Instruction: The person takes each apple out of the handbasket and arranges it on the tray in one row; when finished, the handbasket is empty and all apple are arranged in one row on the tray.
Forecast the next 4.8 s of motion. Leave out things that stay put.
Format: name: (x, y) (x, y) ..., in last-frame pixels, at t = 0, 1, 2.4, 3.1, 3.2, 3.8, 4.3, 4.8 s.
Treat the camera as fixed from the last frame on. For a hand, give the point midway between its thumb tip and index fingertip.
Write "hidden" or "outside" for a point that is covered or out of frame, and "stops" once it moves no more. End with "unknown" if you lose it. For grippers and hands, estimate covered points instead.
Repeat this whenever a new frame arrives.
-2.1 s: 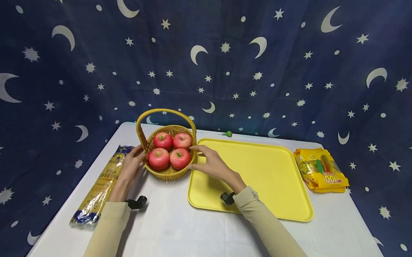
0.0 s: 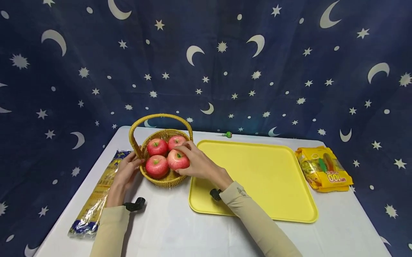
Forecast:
red apple: (178, 159) (215, 162) (209, 161) stops
red apple: (157, 166) (157, 166) (157, 166) (157, 166) (157, 166) (155, 165) (158, 164) (166, 164)
right hand: (175, 160) (211, 163) (194, 157) (167, 158) (164, 159) (154, 165) (156, 164) (165, 163)

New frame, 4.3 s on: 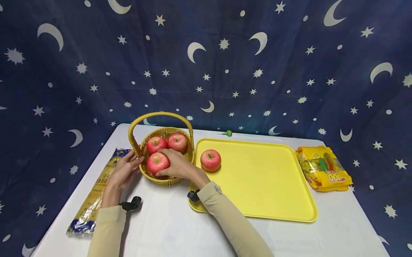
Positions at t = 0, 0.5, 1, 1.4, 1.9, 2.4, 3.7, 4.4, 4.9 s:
red apple: (158, 163) (167, 163) (183, 165) (201, 166) (222, 160) (237, 160) (236, 162) stops
right hand: (156, 163) (165, 162) (181, 166) (199, 167) (222, 160) (237, 159) (237, 161) (231, 152) (193, 156)

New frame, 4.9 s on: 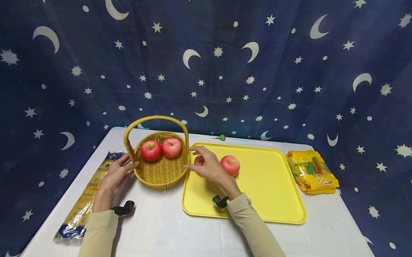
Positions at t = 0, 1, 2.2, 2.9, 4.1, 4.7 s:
red apple: (172, 148) (170, 149) (166, 160) (165, 161) (179, 164) (212, 166)
right hand: (187, 159) (160, 150) (166, 158) (165, 160) (178, 164) (213, 166)

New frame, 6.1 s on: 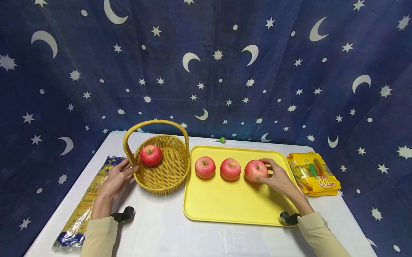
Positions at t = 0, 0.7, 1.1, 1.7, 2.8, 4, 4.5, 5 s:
red apple: (151, 156) (151, 156) (151, 156) (151, 156) (151, 156) (150, 154) (149, 166) (153, 175)
right hand: (260, 169) (258, 171) (256, 164) (223, 160) (167, 160) (151, 153) (149, 165) (153, 174)

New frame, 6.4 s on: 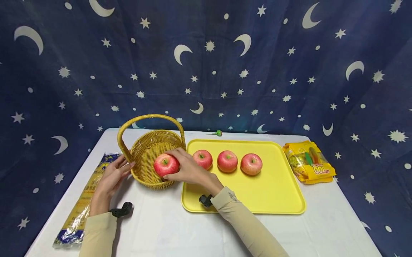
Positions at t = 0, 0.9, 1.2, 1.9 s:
red apple: (167, 166) (204, 159) (222, 156) (264, 153)
right hand: (164, 166) (204, 159) (222, 156) (267, 152)

